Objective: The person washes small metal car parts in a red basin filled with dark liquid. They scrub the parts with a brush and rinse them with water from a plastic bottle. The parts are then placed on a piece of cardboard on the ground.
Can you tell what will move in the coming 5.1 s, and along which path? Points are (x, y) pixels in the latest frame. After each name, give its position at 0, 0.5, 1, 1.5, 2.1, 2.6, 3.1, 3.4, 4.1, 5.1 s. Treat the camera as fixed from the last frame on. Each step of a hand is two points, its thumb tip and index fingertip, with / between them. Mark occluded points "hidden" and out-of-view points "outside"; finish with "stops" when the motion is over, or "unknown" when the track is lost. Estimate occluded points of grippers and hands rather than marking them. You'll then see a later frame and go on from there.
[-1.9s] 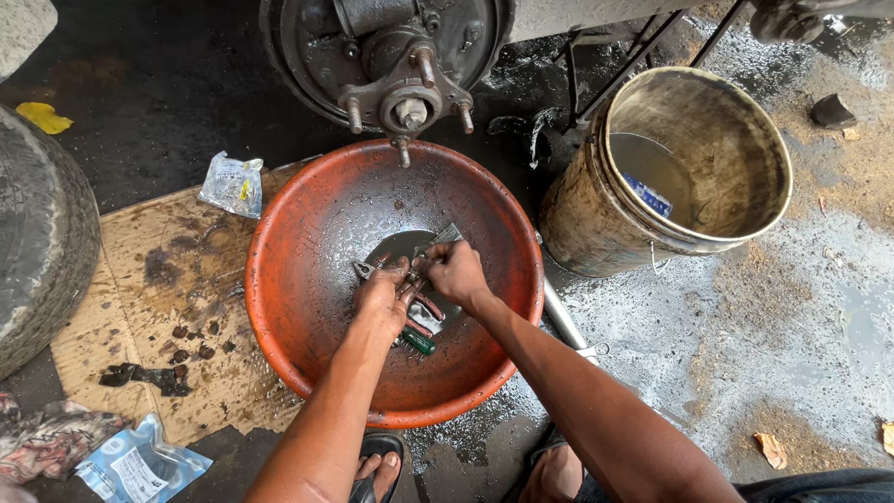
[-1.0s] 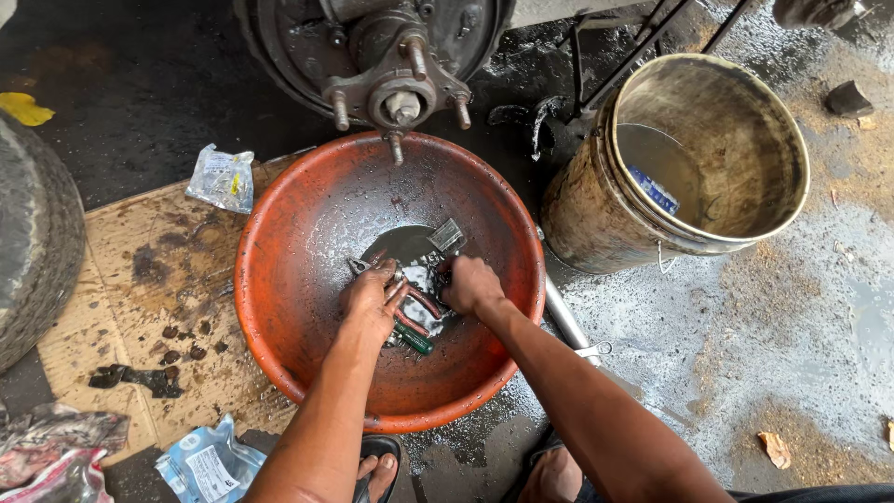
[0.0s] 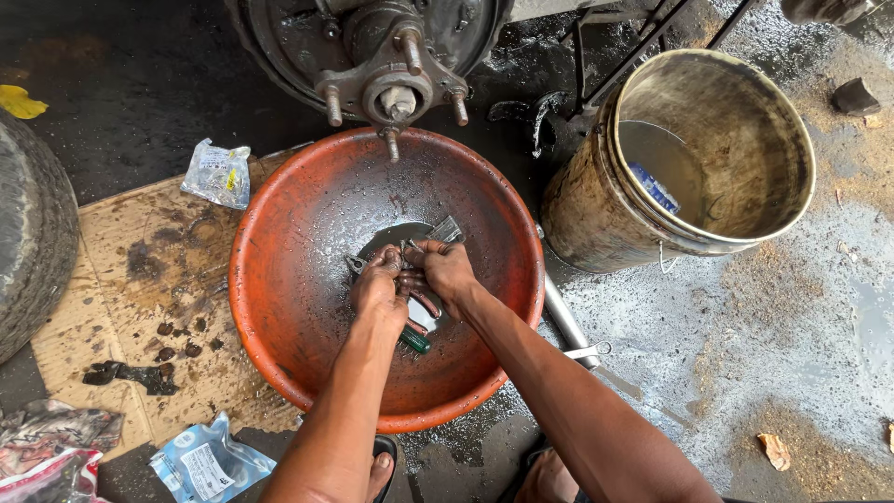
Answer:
handful of small metal parts: (402, 268) (405, 265) (404, 258) (400, 268) (380, 280) (391, 271) (395, 272) (394, 278) (389, 287) (387, 285)
left hand: (390, 258)/(389, 247) (394, 261)/(401, 259) (399, 262)/(403, 251) (382, 264)/(395, 256) (370, 266)/(380, 257) (376, 265)/(387, 254) (385, 263)/(392, 257) (385, 265)/(391, 258) (384, 275)/(390, 270) (384, 273)/(395, 262)
right hand: (412, 254)/(405, 253) (420, 245)/(414, 246) (419, 242)/(415, 237) (419, 251)/(423, 245) (443, 286)/(437, 282) (407, 276)/(405, 266) (408, 278)/(400, 267) (408, 283)/(391, 274) (421, 284)/(399, 284) (427, 283)/(405, 280)

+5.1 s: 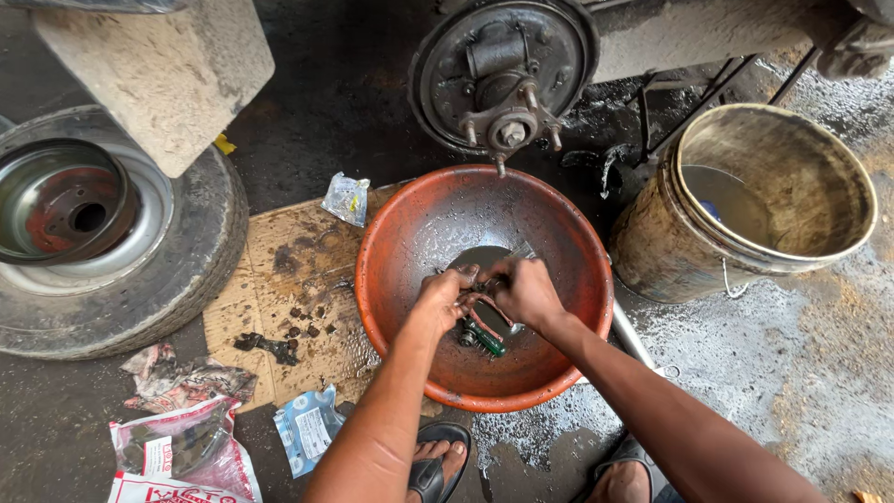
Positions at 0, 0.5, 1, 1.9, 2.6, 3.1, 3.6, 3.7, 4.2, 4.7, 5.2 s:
plastic bottle with blue label: (710, 211) (710, 211) (710, 211) (710, 211) hidden hidden hidden (689, 194) (729, 140) (605, 212) (571, 221)
handful of small metal parts: (471, 289) (471, 291) (474, 289) (460, 285) (474, 264) (476, 269) (466, 327) (467, 320) (473, 281) (499, 264) (507, 261)
left hand: (467, 282)/(476, 274) (468, 281)/(473, 275) (471, 282)/(476, 275) (465, 266)/(470, 268) (492, 247)/(490, 255) (494, 258)/(487, 266) (473, 340)/(460, 317) (467, 339)/(459, 319) (475, 258)/(484, 267) (506, 239)/(513, 242) (514, 234)/(518, 238)
right hand: (506, 286)/(488, 283) (497, 282)/(488, 276) (505, 286)/(490, 286) (555, 264)/(534, 257) (680, 232)/(681, 223) (658, 231)/(657, 229) (679, 217)/(671, 215) (692, 210)/(668, 198) (729, 154)/(747, 98) (621, 233)/(596, 202) (593, 230)/(603, 214)

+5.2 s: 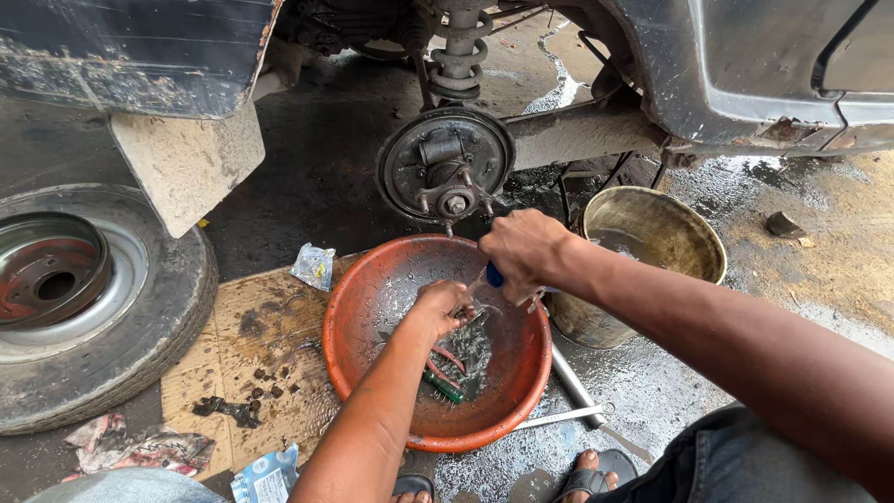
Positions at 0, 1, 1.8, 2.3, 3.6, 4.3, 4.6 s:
plastic bottle with blue label: (503, 272) (501, 257) (509, 247) (499, 252) (626, 238) (620, 271) (620, 271)
handful of small metal parts: (458, 310) (470, 314) (468, 311) (471, 311) (441, 278) (417, 279) (367, 294)
left hand: (463, 286)/(466, 290) (486, 294)/(477, 299) (468, 292)/(477, 295) (481, 292)/(483, 295) (422, 294)/(438, 280) (406, 307)/(436, 279) (381, 306)/(391, 295)
right hand: (520, 279)/(527, 266) (507, 283)/(516, 239) (518, 277)/(529, 256) (518, 276)/(506, 237) (638, 229)/(641, 214) (495, 294)/(507, 287) (452, 320)/(448, 311)

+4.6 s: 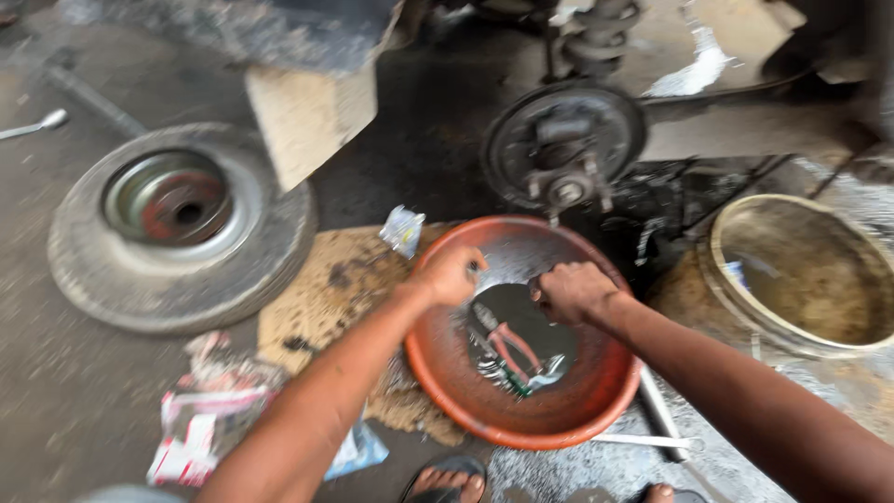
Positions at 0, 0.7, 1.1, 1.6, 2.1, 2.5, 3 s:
handful of small metal parts: (472, 268) (297, 337) (310, 340) (311, 342) (313, 345) (313, 345) hidden
left hand: (473, 281)/(483, 271) (308, 335)/(309, 329) (314, 349)/(319, 335) (337, 336)/(344, 316) (457, 296)/(474, 281) (525, 273)/(519, 260) (496, 251)/(505, 243)
right hand: (546, 309)/(541, 299) (524, 332)/(524, 326) (530, 335)/(523, 324) (534, 318)/(529, 313) (552, 294)/(546, 286) (613, 284)/(600, 279) (817, 305)/(788, 293)

